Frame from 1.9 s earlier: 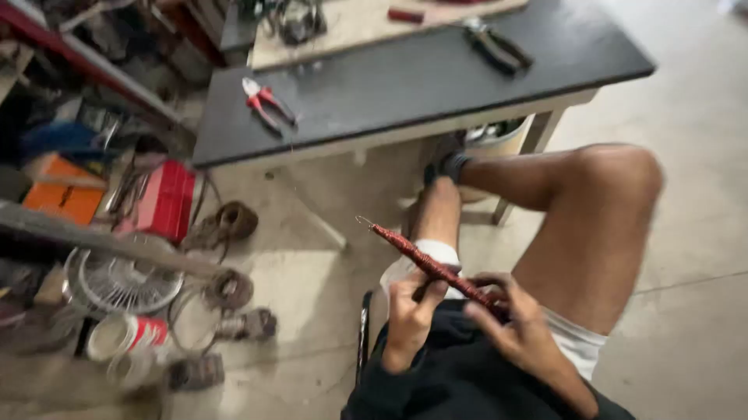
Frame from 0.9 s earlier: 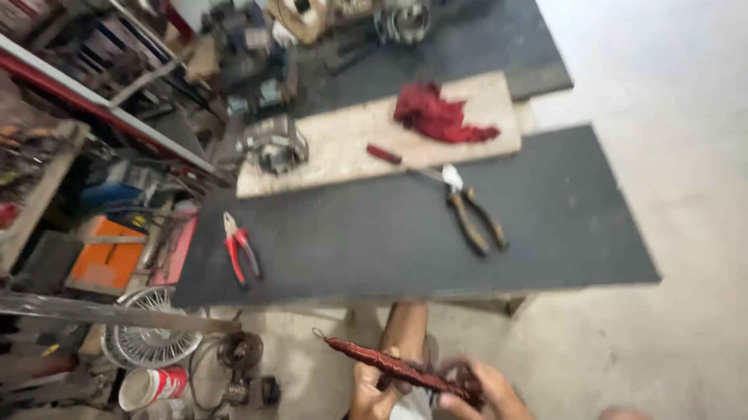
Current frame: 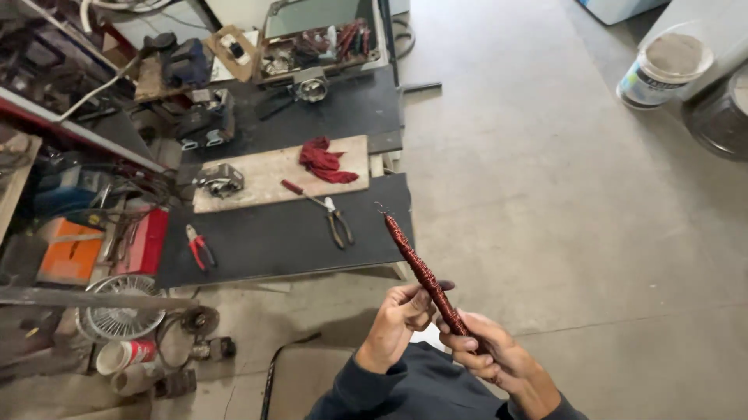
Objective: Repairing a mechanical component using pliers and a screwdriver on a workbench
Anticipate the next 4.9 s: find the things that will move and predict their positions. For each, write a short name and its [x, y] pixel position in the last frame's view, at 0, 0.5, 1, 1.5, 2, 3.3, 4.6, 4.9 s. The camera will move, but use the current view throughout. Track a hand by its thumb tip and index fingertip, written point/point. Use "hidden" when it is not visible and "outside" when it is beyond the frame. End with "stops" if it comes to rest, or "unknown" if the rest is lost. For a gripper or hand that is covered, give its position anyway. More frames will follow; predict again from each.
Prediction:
wound copper wire bundle: [428, 281] [559, 230] [652, 296] outside outside outside [528, 348] [517, 378]
left hand: [427, 289]/[452, 285] [571, 228]/[577, 228] [706, 299]/[684, 281] outside outside outside [544, 346]/[532, 331] [535, 356]/[526, 371]
right hand: [458, 312]/[444, 328] [595, 244]/[567, 249] [668, 307]/[666, 285] outside outside outside [553, 321]/[576, 336] [555, 358]/[539, 348]

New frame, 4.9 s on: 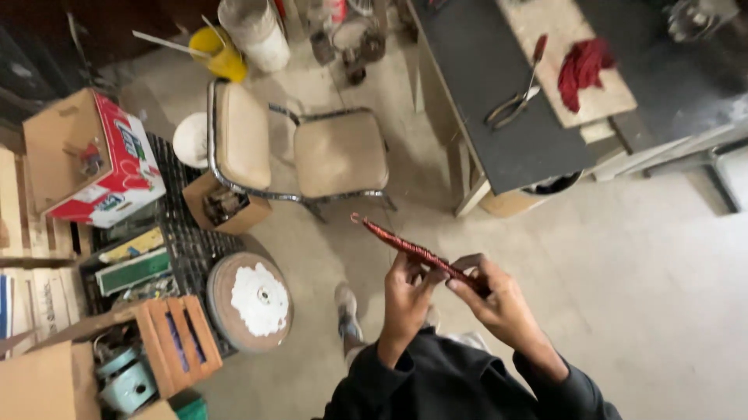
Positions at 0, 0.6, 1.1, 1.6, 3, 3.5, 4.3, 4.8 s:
wound copper wire bundle: [423, 254] [386, 196] [358, 139] [385, 115] [403, 132] [410, 127] [451, 120] [441, 102]
left hand: [446, 269]/[431, 262] [389, 210]/[397, 202] [357, 147]/[379, 150] [396, 131]/[399, 124] [411, 133]/[423, 139] [418, 146]/[419, 145] [469, 144]/[463, 139] [447, 112]/[459, 107]
right hand: [450, 283]/[454, 272] [401, 206]/[402, 258] [375, 160]/[363, 182] [398, 140]/[405, 129] [429, 171]/[411, 189] [440, 149]/[429, 168] [474, 150]/[475, 141] [465, 122]/[445, 154]

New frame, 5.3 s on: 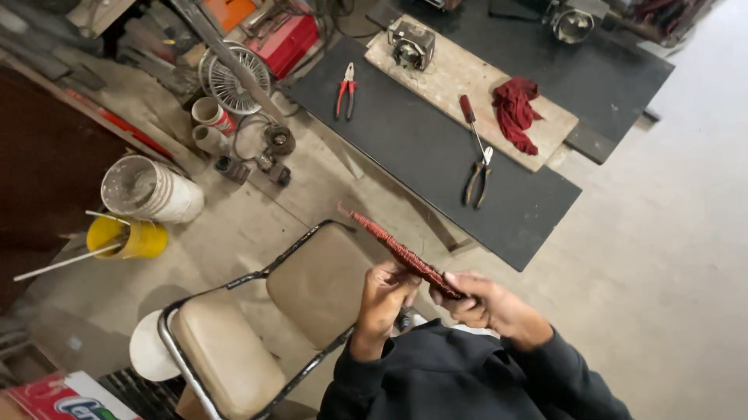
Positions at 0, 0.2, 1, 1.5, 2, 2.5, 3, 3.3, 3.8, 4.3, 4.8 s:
wound copper wire bundle: [408, 258] [391, 252] [371, 249] [389, 231] [419, 206] [481, 190] [496, 169] [479, 165] [436, 146] [423, 139] [412, 137]
left hand: [423, 271]/[420, 282] [403, 270]/[408, 261] [388, 267]/[392, 262] [400, 250]/[400, 252] [448, 219]/[442, 209] [509, 199]/[516, 190] [506, 192]/[503, 191] [509, 180]/[516, 168] [459, 159]/[459, 146] [445, 151]/[448, 135] [444, 158]/[431, 141]
right hand: [449, 278]/[439, 302] [417, 269]/[413, 300] [397, 265]/[388, 300] [425, 256]/[421, 283] [472, 221]/[450, 217] [503, 211]/[504, 242] [539, 207]/[521, 209] [511, 195]/[518, 221] [472, 170]/[471, 159] [466, 161]/[463, 185] [454, 161]/[446, 164]

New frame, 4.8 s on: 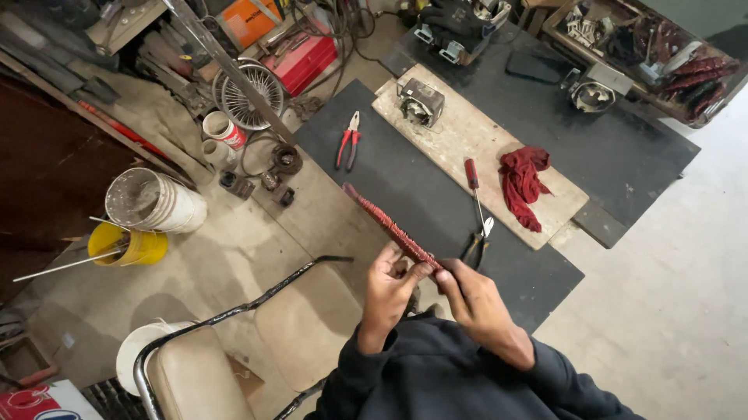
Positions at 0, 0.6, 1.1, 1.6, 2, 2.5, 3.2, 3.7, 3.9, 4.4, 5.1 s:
wound copper wire bundle: [400, 237] [404, 244] [409, 233] [409, 234] [408, 235] [417, 224] [412, 207] [381, 184] [387, 186] [342, 188] [315, 195]
left hand: [432, 265]/[420, 241] [429, 260]/[421, 241] [432, 252]/[439, 238] [427, 250]/[425, 240] [424, 250]/[421, 230] [438, 240]/[437, 221] [430, 225]/[433, 211] [396, 202]/[401, 190] [398, 197]/[403, 191] [333, 182]/[356, 187] [312, 188]/[319, 195]
right hand: [440, 274]/[434, 271] [443, 258]/[431, 255] [445, 257]/[445, 287] [447, 259]/[440, 274] [444, 247]/[443, 267] [447, 238]/[446, 262] [446, 226]/[444, 247] [414, 203]/[414, 228] [418, 210]/[419, 233] [407, 136]/[391, 156] [422, 137]/[422, 135]

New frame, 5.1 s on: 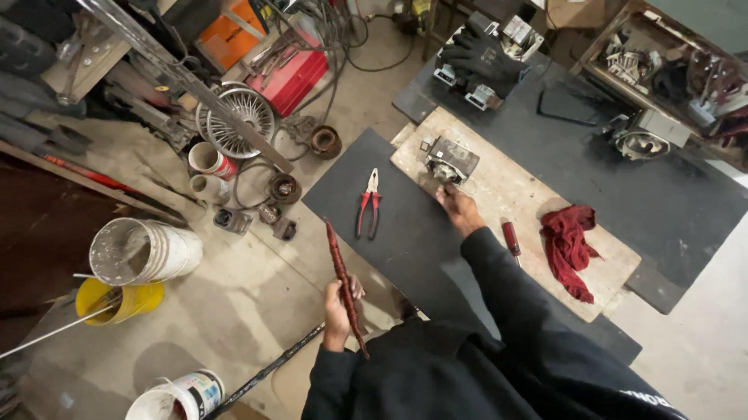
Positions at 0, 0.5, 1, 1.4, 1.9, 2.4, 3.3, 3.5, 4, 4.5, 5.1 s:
wound copper wire bundle: [346, 289] [353, 291] [349, 287] [353, 254] [343, 253] [341, 257] [348, 252] [352, 267] [332, 181] [346, 136] [357, 104]
gray metal motor stator: [450, 161] [450, 161] [450, 161] [448, 157] [449, 160] [461, 153] [464, 159] [464, 159] [460, 154] [458, 148] [464, 136]
left hand: [341, 281]/[350, 289] [348, 280]/[357, 286] [343, 279]/[353, 288] [347, 252]/[358, 252] [339, 251]/[348, 252] [335, 253]/[346, 252] [345, 251]/[355, 254] [349, 262]/[359, 268] [331, 175]/[338, 180] [345, 122]/[350, 132] [357, 97]/[362, 106]
right hand: [446, 186]/[446, 184] [450, 192]/[451, 189] [452, 197]/[452, 192] [482, 143]/[479, 143] [473, 150]/[456, 145] [490, 160]/[479, 152] [491, 264]/[496, 256] [481, 267]/[485, 269] [446, 180]/[455, 177] [436, 189]/[440, 191] [439, 175]/[440, 182]

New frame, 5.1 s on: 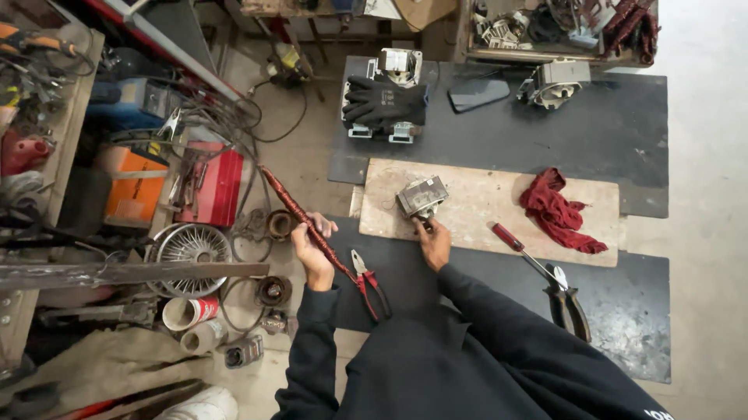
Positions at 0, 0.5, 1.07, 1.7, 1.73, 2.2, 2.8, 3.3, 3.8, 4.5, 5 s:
wound copper wire bundle: [310, 228] [332, 178] [351, 153] [329, 155] [315, 160] [242, 244] [323, 278] [334, 276] [285, 254] [252, 323] [151, 409]
gray metal motor stator: [422, 197] [413, 187] [395, 145] [409, 169] [410, 172] [412, 199] stops
left hand: [305, 222]/[315, 225] [334, 182]/[350, 191] [355, 165]/[371, 177] [334, 164]/[359, 165] [315, 166]/[337, 167] [230, 241]/[247, 246] [315, 270]/[326, 277] [327, 263]/[335, 269] [275, 248]/[288, 253] [243, 321]/[257, 322] [149, 389]/[166, 384]
right hand: [413, 220]/[417, 223] [423, 238]/[432, 231] [410, 145]/[417, 156] [395, 211]/[442, 174] [396, 213]/[441, 173] [441, 229]/[419, 177] [434, 198]/[438, 195] [435, 196]/[434, 188] [432, 190]/[429, 185] [441, 192]/[425, 185] [443, 188]/[439, 185]

